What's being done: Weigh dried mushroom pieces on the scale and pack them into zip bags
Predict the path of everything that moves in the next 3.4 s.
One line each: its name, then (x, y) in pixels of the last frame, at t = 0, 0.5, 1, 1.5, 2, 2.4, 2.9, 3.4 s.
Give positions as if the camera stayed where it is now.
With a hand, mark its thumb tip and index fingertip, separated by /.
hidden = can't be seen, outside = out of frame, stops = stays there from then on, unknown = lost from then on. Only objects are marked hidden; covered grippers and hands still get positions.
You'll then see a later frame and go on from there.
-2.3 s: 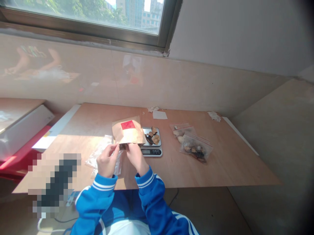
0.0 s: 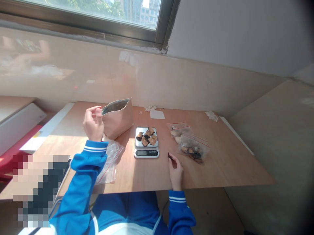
clear zip bag with red seal: hidden (112, 155) (116, 154) (132, 154) (127, 143) (127, 148) (132, 145) (132, 148)
pile of dried mushroom pieces: (147, 137) (147, 137) (147, 137) (147, 137) (147, 137) (148, 139) (148, 133) (136, 139)
left hand: (98, 110)/(99, 108) (112, 159)/(109, 159) (119, 158)/(117, 162) (128, 156)/(127, 161) (122, 139)/(120, 145) (124, 142)/(123, 148) (129, 142)/(129, 146) (127, 143)/(128, 148)
right hand: (171, 159)/(170, 155) (171, 159)/(169, 154) (157, 160)/(153, 157) (142, 151)/(140, 154) (145, 139)/(154, 132) (147, 142)/(151, 137) (146, 136)/(144, 136) (135, 145)/(134, 147)

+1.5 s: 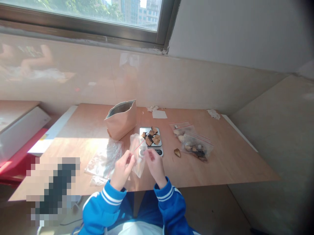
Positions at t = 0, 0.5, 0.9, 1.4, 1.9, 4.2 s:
clear zip bag with red seal: (138, 154) (132, 143) (132, 148) (137, 145) (137, 148) hidden
pile of dried mushroom pieces: (151, 137) (151, 137) (152, 139) (153, 133) (142, 139) hidden
left hand: (134, 156)/(133, 161) (127, 140)/(125, 145) (129, 143)/(128, 148) (134, 143)/(134, 147) (132, 143)/(133, 148) unknown
right hand: (147, 151)/(145, 154) (149, 139)/(157, 132) (151, 142)/(155, 137) (150, 136)/(148, 136) (140, 145)/(139, 147) (143, 135)/(143, 131)

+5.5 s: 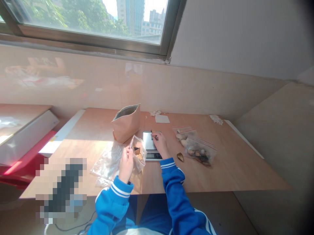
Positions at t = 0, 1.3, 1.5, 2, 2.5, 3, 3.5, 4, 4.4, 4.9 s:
clear zip bag with red seal: hidden (140, 151) (149, 155) (146, 161) (147, 162) (150, 161) stops
pile of dried mushroom pieces: hidden (140, 151) (148, 157) (147, 164) (148, 165) (150, 164) stops
right hand: (155, 138)/(151, 136) (147, 157)/(144, 148) (160, 152)/(151, 151) (161, 152)/(154, 154) (167, 152)/(161, 153) (169, 153)/(165, 155) (165, 153)/(161, 155) (166, 153)/(163, 155) (169, 153)/(162, 156) (163, 154)/(160, 155)

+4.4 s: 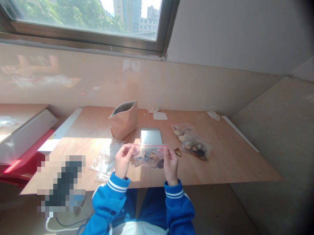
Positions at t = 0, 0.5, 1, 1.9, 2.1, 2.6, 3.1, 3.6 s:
left hand: (135, 147)/(134, 147) (138, 149)/(137, 147) (139, 150)/(138, 149) (141, 153)/(140, 153) (144, 156)/(143, 156) (144, 156)/(142, 157) (145, 155)/(143, 156) (146, 155)/(145, 155)
right hand: (165, 147)/(159, 150) (160, 149)/(157, 150) (160, 150)/(158, 150) (158, 152)/(156, 154) (155, 153)/(154, 155) (154, 154)/(153, 157) (151, 156)/(151, 157) (149, 154)/(148, 155)

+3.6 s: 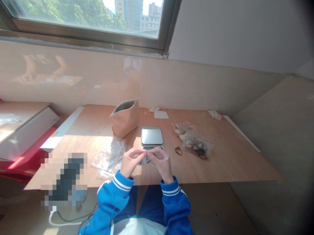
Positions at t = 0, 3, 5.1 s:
kraft paper pouch with red label: (125, 118) (131, 130) (134, 135)
clear zip bag with red seal: (147, 157) (203, 152) (203, 152)
pile of dried mushroom pieces: (147, 160) (203, 155) (203, 155)
dark-edged dried mushroom slice: (179, 151) (159, 133) hidden
left hand: (146, 153)/(146, 153) (121, 134)/(120, 131) (121, 135)/(122, 130)
right hand: (149, 152)/(148, 153) (159, 134)/(155, 131) (141, 140)/(135, 140)

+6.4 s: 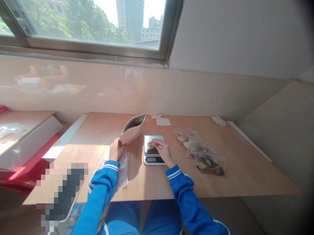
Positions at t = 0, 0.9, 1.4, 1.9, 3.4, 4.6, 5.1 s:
right hand: (156, 145)/(152, 143) (164, 146)/(160, 141) (163, 146)/(160, 143) (162, 143)/(160, 140) (164, 144)/(159, 140) (151, 150)/(151, 144) (150, 140)/(148, 139)

